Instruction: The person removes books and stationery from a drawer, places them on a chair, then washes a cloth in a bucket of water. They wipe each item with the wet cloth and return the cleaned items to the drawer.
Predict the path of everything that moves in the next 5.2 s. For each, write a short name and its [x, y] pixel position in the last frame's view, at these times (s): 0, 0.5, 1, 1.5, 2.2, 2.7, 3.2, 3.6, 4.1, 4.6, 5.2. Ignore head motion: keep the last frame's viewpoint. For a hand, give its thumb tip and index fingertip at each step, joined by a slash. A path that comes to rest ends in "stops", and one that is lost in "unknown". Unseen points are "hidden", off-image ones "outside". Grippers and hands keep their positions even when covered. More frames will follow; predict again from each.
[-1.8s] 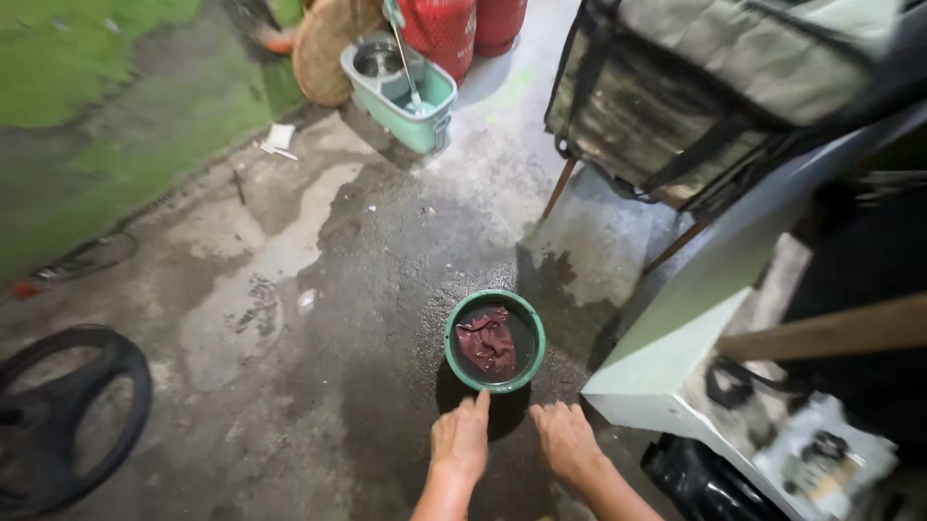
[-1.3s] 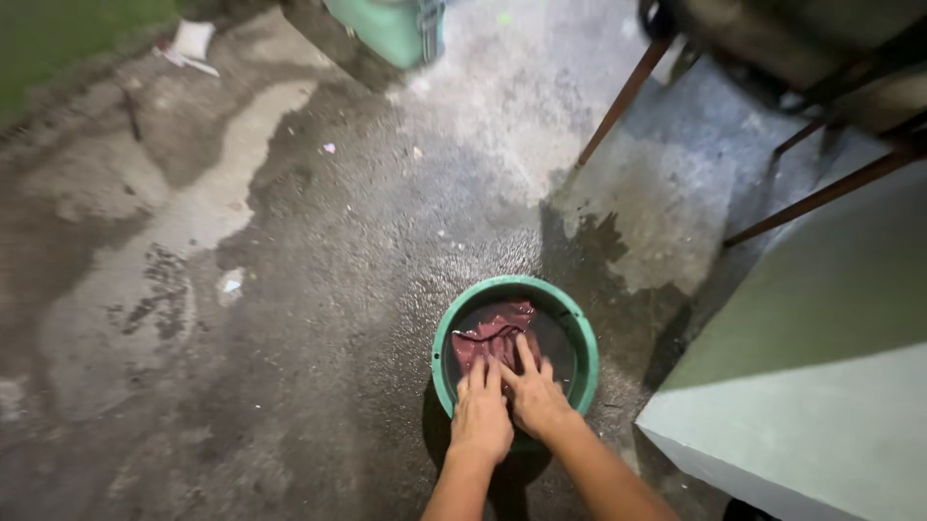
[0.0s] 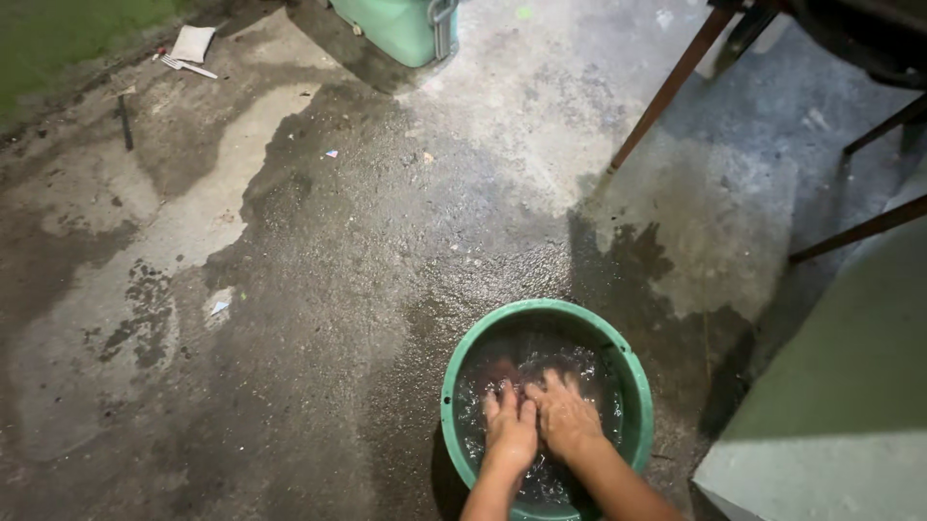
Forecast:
maroon cloth: [513, 379] [486, 409] [531, 399] [483, 400] [509, 402] [502, 418] [509, 454] [485, 463] outside outside [394, 519]
left hand: [532, 402]/[504, 381] [482, 369]/[475, 355] [490, 410]/[471, 388] [487, 373]/[495, 365] [527, 453]/[490, 365] [494, 421]/[479, 362] [491, 431]/[496, 381] [501, 430]/[511, 389] [492, 400]/[471, 371] outside [368, 505]/[407, 468]
right hand: [544, 414]/[537, 386] [485, 429]/[489, 405] [505, 419]/[498, 394] [483, 393]/[492, 396] [517, 412]/[508, 391] [552, 377]/[496, 383] [515, 472]/[490, 453] [479, 469]/[477, 447] [469, 458]/[485, 421] unknown

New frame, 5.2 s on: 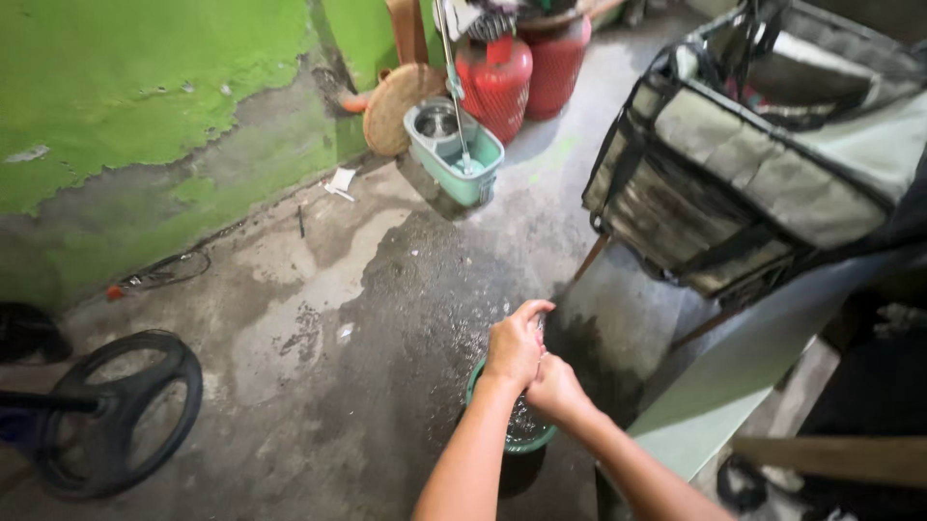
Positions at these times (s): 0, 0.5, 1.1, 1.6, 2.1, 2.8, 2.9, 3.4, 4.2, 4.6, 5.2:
maroon cloth: [539, 336] hidden hidden [414, 412] [218, 515] outside outside hidden hidden hidden hidden
left hand: [531, 322]/[550, 312] [487, 304]/[494, 309] [438, 331]/[448, 337] [409, 403]/[386, 396] outside unknown
right hand: [520, 377]/[522, 372] [485, 364]/[502, 346] [461, 388]/[473, 362] [426, 430]/[410, 378] [218, 404]/[229, 400] outside outside unknown

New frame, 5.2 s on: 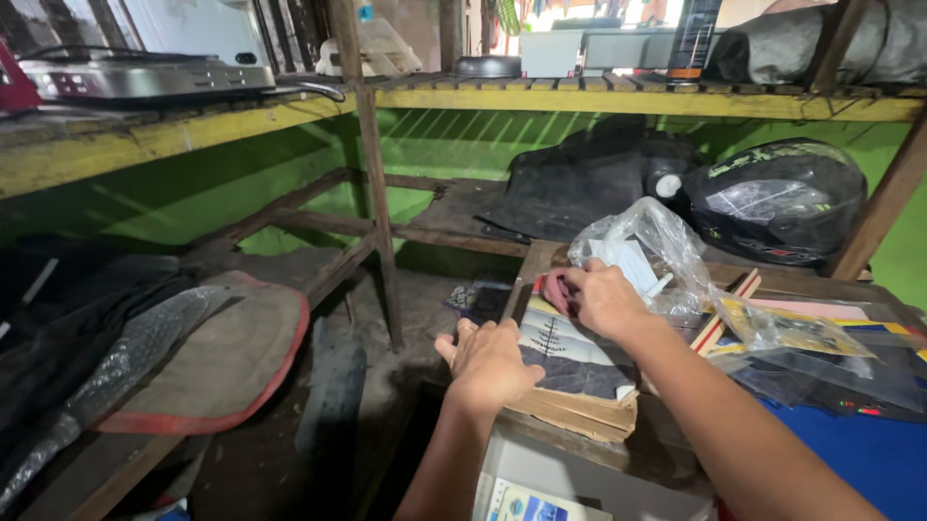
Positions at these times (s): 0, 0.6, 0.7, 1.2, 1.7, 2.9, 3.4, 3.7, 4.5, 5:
maroon cloth: [559, 291] [594, 308] [555, 347] [523, 309] [868, 298] [883, 332] outside outside outside outside
clear pack of pens with yellow top: [811, 336] [811, 336] [811, 336] [811, 336] [811, 336] [811, 336] [811, 336] [823, 350] [868, 397] [910, 348]
yellow plastic-wrapped packet: [753, 321] [753, 321] [753, 321] [753, 321] [793, 332] [717, 296] [723, 311] stops
left hand: [539, 374]/[513, 336] [547, 368]/[523, 328] [549, 371]/[521, 334] [556, 385]/[501, 312] [721, 348]/[742, 318] [677, 313]/[670, 313] [744, 342]/[739, 323] [736, 355]/[729, 339] [851, 368]/[842, 330] [872, 348]/[867, 316]
right hand: [574, 303]/[561, 284] [629, 324]/[611, 303] [581, 363]/[561, 339] [548, 317]/[531, 299] [872, 304]/[859, 279] [888, 321]/[890, 305] outside outside outside outside

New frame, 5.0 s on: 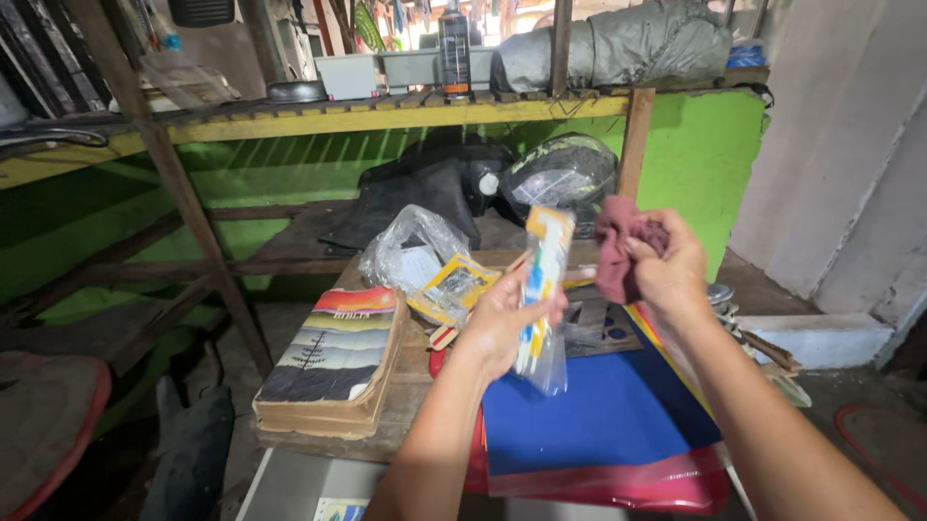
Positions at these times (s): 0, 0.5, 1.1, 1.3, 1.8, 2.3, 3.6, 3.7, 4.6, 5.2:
maroon cloth: [624, 249] [585, 317] [621, 307] [634, 330] outside outside [685, 377] [671, 371] [639, 256] [630, 281]
clear pack of pens with yellow top: [542, 297] [480, 274] [528, 364] [595, 451] outside outside outside stops
clear plastic triangle ruler: [587, 326] [587, 326] [587, 326] [587, 326] [587, 326] [587, 326] [551, 326] [550, 324] [599, 329] [669, 251]
left hand: [553, 301]/[553, 276] [498, 271]/[491, 251] [537, 373]/[518, 326] [577, 493]/[593, 478] outside outside [549, 377]/[535, 345] [546, 361]/[538, 336] [546, 313]/[557, 276] [637, 346]/[652, 309]
right hand: [624, 237]/[629, 215] [590, 312]/[568, 294] [630, 289]/[622, 271] [639, 313]/[633, 294] outside/[603, 507] outside [676, 354]/[678, 336] [670, 351]/[666, 329] [660, 267]/[663, 247] [650, 273]/[668, 247]

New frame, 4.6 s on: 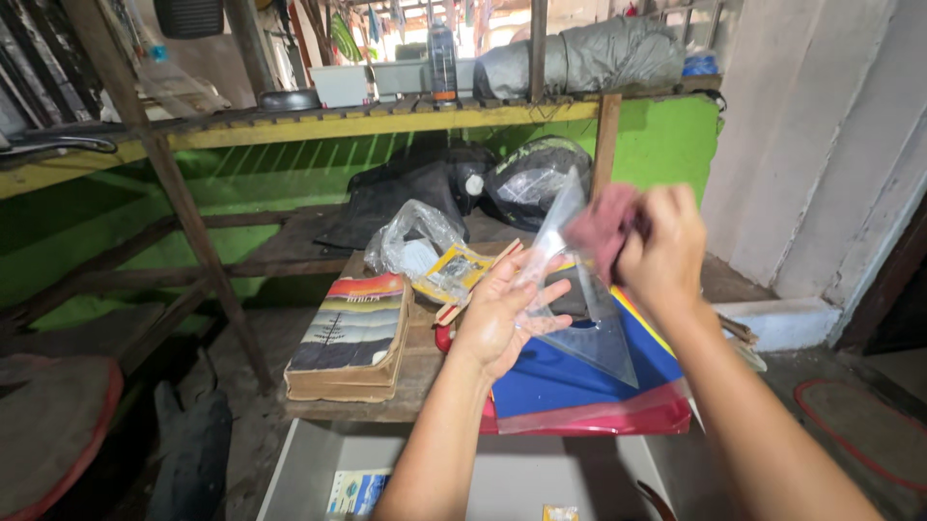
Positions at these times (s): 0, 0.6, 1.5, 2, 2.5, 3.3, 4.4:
maroon cloth: [605, 229] [600, 250] [549, 311] [564, 313] [675, 297] [613, 428] [616, 384]
clear plastic triangle ruler: [577, 289] [638, 218] [599, 264] [563, 259] [560, 281] outside [516, 481]
left hand: [533, 283]/[540, 252] [607, 300]/[617, 270] [545, 301]/[564, 278] [536, 296]/[548, 268] [512, 310]/[518, 281] outside [601, 342]/[588, 330]
right hand: [622, 237]/[623, 220] [615, 242]/[628, 222] [562, 326]/[547, 307] [592, 318]/[570, 307] [676, 298]/[667, 281] [590, 402]/[588, 407] [645, 323]/[621, 308]

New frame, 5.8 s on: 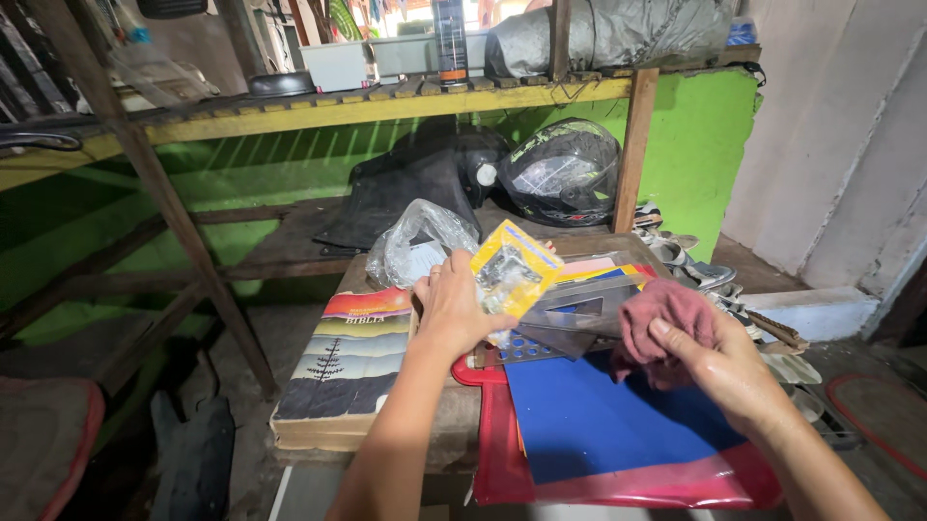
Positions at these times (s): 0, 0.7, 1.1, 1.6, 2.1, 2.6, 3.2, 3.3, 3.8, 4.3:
maroon cloth: [660, 330] [627, 305] [685, 287] [672, 351] [607, 322] [589, 320] [697, 282] [698, 278] [643, 282] [552, 327]
yellow plastic-wrapped packet: [511, 272] [573, 313] [547, 342] [555, 366] [401, 284] [454, 266] [594, 270] [601, 269] [523, 281] [487, 365]
left hand: [514, 325]/[471, 263] [537, 315]/[571, 283] [487, 334]/[571, 314] [490, 359]/[569, 336] [426, 326]/[380, 275] [477, 303]/[446, 254] [623, 315]/[586, 259] [635, 309]/[593, 249] [544, 318]/[495, 254] [514, 428]/[457, 350]
right hand: [660, 321]/[653, 305] [632, 302]/[614, 289] [677, 283]/[669, 258] [713, 369]/[675, 344] [626, 347]/[622, 313] [605, 334]/[603, 301] [707, 304]/[719, 277] [702, 279]/[707, 257] [633, 271]/[620, 260] [555, 346]/[557, 318]

